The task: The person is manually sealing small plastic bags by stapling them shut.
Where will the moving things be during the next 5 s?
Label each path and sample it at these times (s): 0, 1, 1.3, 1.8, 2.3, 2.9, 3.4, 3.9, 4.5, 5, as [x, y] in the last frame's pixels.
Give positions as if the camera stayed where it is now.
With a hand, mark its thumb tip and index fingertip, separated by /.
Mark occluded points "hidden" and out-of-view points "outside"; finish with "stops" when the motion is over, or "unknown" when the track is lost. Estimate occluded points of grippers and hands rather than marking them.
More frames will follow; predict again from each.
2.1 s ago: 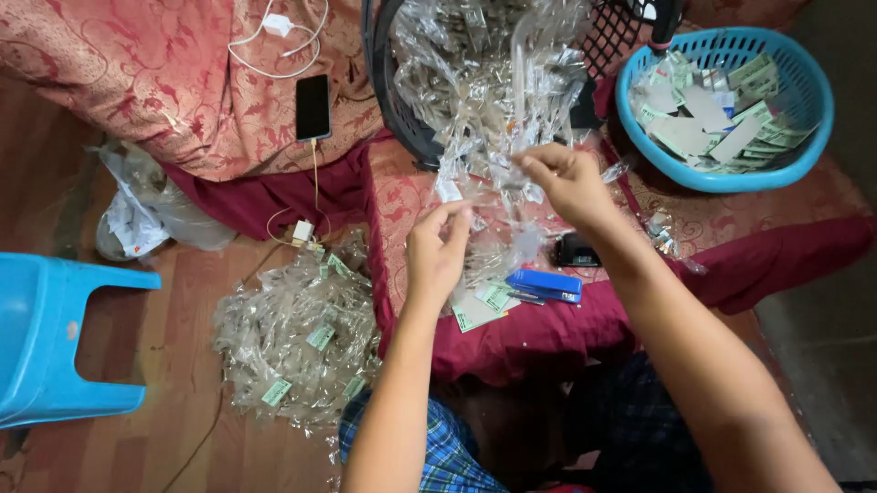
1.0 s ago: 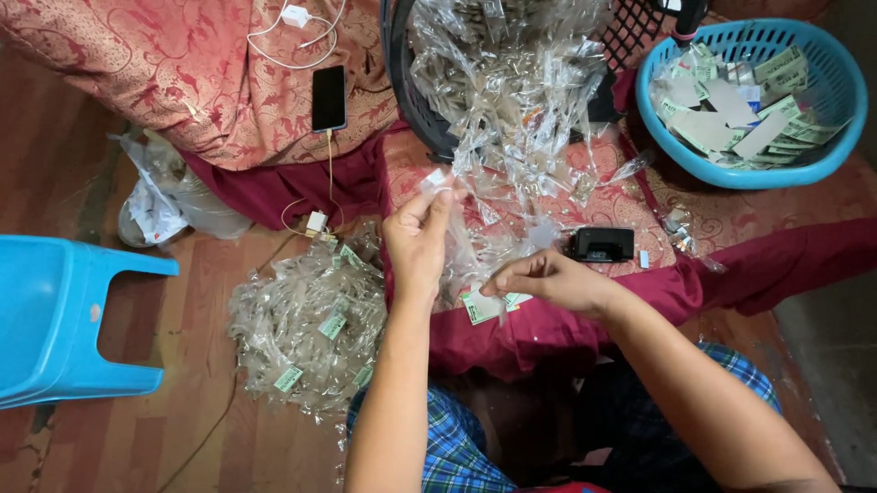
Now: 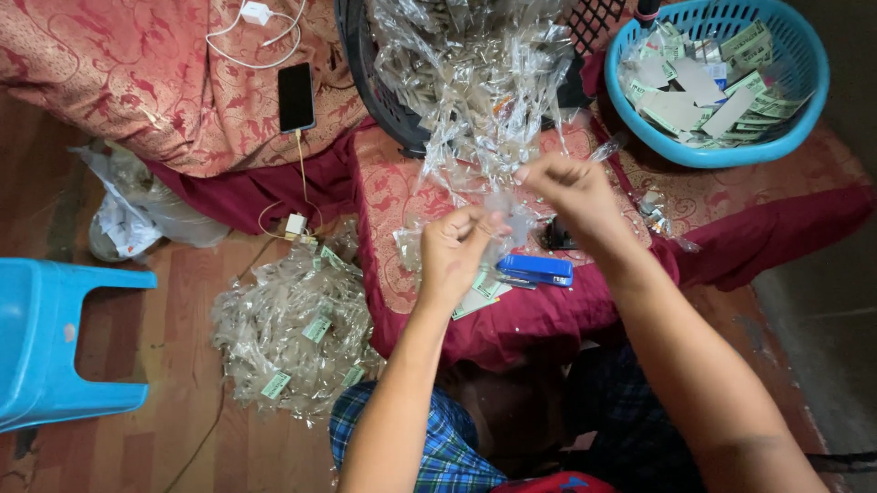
bunch of small clear plastic bags: [500, 230] [477, 230] [503, 228] [494, 236] [484, 213] [458, 220] [465, 228] [439, 212] [420, 205] [461, 211]
left hand: [503, 214]/[509, 221] [484, 222]/[485, 219] [508, 234]/[506, 228] [495, 221]/[487, 221] [494, 211]/[494, 212] [448, 192]/[456, 189] [460, 197]/[469, 198] [433, 191]/[440, 192] [422, 195]/[429, 201] [463, 206]/[464, 201]
right hand: [509, 175]/[508, 175] [468, 158]/[467, 160] [473, 132]/[478, 128] [537, 101]/[536, 101] [499, 199]/[496, 188] [463, 180]/[465, 158] [451, 179]/[452, 179] [466, 143]/[473, 131] [499, 146]/[505, 149] [475, 115]/[493, 44]

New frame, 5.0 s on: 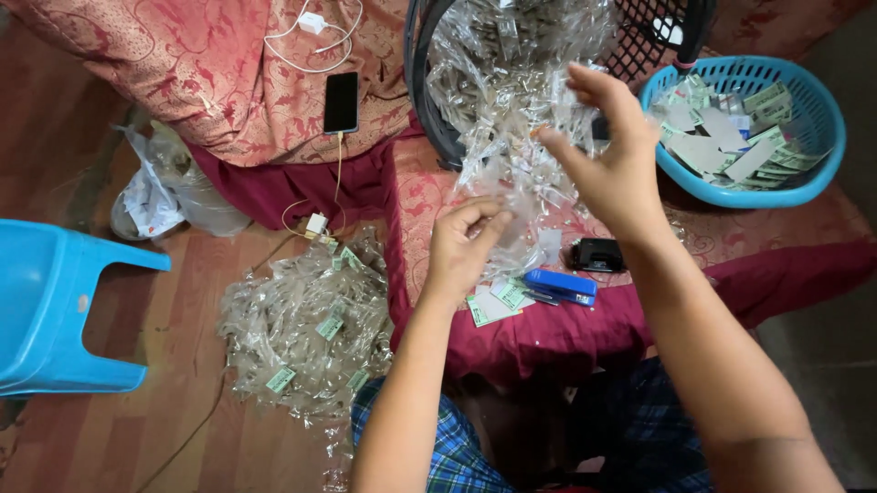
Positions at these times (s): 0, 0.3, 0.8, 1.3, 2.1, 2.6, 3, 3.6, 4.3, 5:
bunch of small clear plastic bags: [507, 219] [536, 243] [495, 221] [499, 221] [483, 219] [536, 235] [510, 225] [522, 227] [639, 213] [560, 252]
left hand: [510, 214]/[511, 210] [537, 229]/[537, 232] [485, 197]/[493, 204] [502, 201]/[505, 195] [487, 209]/[489, 213] [542, 229]/[540, 235] [500, 200]/[505, 204] [521, 212]/[524, 212] [553, 263]/[536, 220] [487, 196]/[489, 198]
right hand: [542, 130]/[569, 69] [526, 144]/[518, 132] [484, 201]/[498, 155] [492, 178]/[493, 180] [533, 166]/[541, 171] [553, 146]/[544, 141] [519, 184]/[525, 161] [510, 190]/[514, 194] [673, 163]/[668, 173] [560, 199]/[560, 193]

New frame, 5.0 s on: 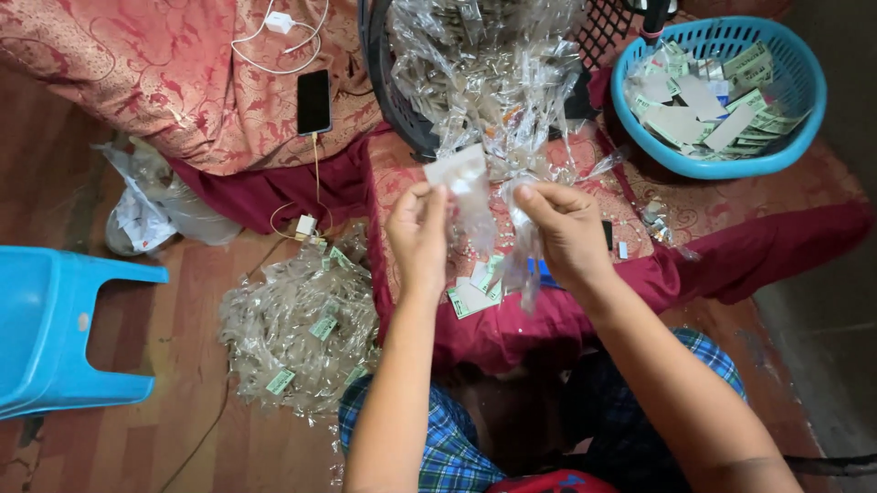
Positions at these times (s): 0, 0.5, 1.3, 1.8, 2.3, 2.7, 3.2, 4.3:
blue stapler: [541, 271] [541, 271] [541, 271] [532, 270] [534, 151] [485, 160] [497, 156] [521, 281]
bunch of small clear plastic bags: [522, 240] [506, 237] [519, 241] [470, 229] [478, 228] [486, 236] [493, 238] [441, 254]
folded paper label card: [456, 168] [506, 185] [517, 199] [460, 182] [469, 184] [474, 196] [486, 192] [420, 193]
left hand: [444, 189]/[448, 190] [485, 208]/[488, 208] [505, 214]/[491, 238] [452, 197]/[444, 223] [465, 200]/[457, 228] [465, 206]/[460, 227] [476, 214]/[474, 224] [399, 188]/[408, 182]
right hand: [517, 186]/[518, 180] [505, 198]/[552, 142] [508, 207]/[512, 203] [533, 282]/[530, 245] [517, 151]/[513, 126] [477, 118]/[481, 162] [514, 101]/[492, 159] [486, 278]/[501, 255]

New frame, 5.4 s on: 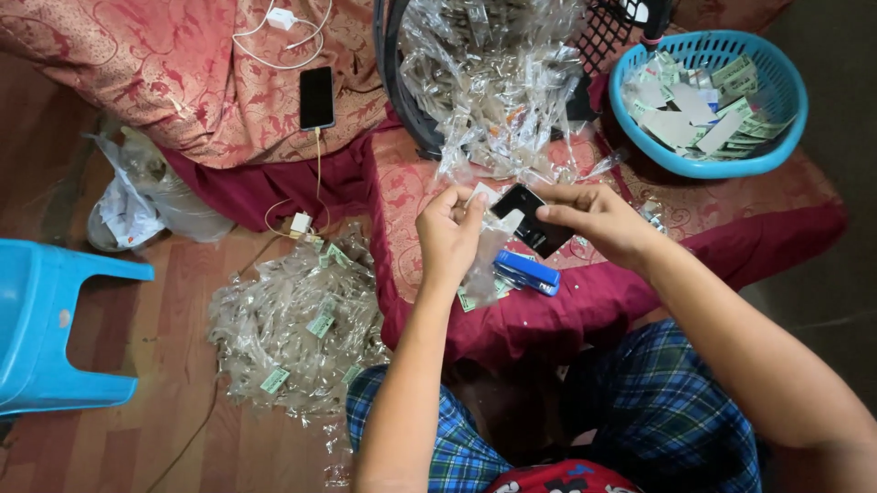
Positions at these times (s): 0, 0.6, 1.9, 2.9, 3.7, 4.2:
black hole punch: [533, 219] [566, 198] [589, 227] stops
bunch of small clear plastic bags: hidden hidden [522, 155] [506, 186] [522, 180] [469, 180]
left hand: [481, 195]/[482, 202] [480, 194]/[480, 202] [382, 172]/[334, 144] [522, 218]/[529, 203] [531, 228]/[535, 217] [476, 195]/[484, 167]
right hand: [541, 211]/[528, 188] [566, 193]/[558, 175] [520, 118]/[521, 125] [508, 177]/[496, 156] [510, 131]/[515, 125] [546, 218]/[547, 221]

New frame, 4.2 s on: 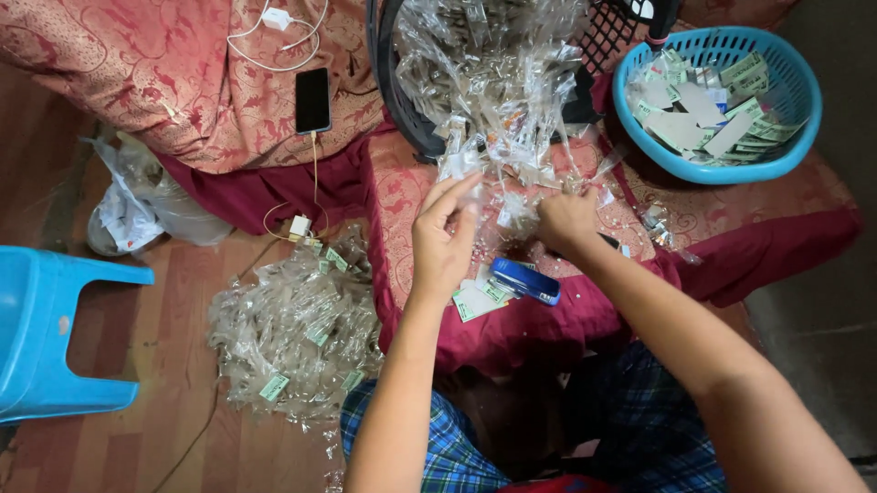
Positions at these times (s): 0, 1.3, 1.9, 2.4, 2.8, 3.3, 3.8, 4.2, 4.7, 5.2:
bunch of small clear plastic bags: [466, 192] [494, 211] [495, 210] [497, 213] [474, 219] [449, 208] [465, 226] [471, 222] [454, 207] [472, 221]
left hand: [473, 207]/[481, 178] [490, 201]/[448, 150] [500, 215]/[442, 159] [502, 207]/[508, 200] [475, 204]/[482, 211] [443, 189]/[447, 186] [460, 194]/[465, 189] [464, 192]/[470, 196] [447, 190]/[453, 199] [472, 205]/[471, 213]
right hand: [548, 223]/[549, 227] [494, 213]/[515, 168] [494, 200]/[497, 191] [491, 200]/[503, 196] [522, 212]/[503, 187] [492, 158]/[491, 153] [456, 184]/[457, 175] [457, 174]/[457, 168] [511, 216]/[521, 205] [484, 178]/[479, 175]

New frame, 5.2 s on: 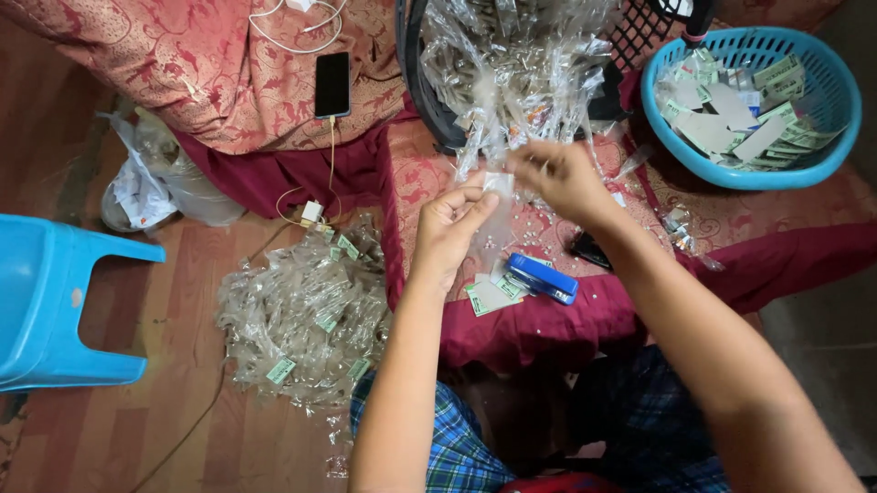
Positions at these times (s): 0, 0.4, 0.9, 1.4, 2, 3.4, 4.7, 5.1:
bunch of small clear plastic bags: [495, 212] [503, 209] [524, 231] [502, 216] [504, 213] [445, 196] [490, 206] [496, 206]
left hand: [496, 196]/[494, 204] [510, 199]/[508, 204] [531, 226]/[533, 222] [500, 193]/[504, 196] [505, 188]/[511, 189] [439, 178]/[446, 184] [486, 188]/[494, 185] [494, 183]/[503, 181]
right hand: [507, 170]/[502, 166] [512, 183]/[503, 189] [504, 178]/[486, 176] [526, 149]/[536, 145] [496, 176]/[498, 170] [493, 215]/[494, 212] [488, 189]/[500, 150] [493, 167]/[491, 167]

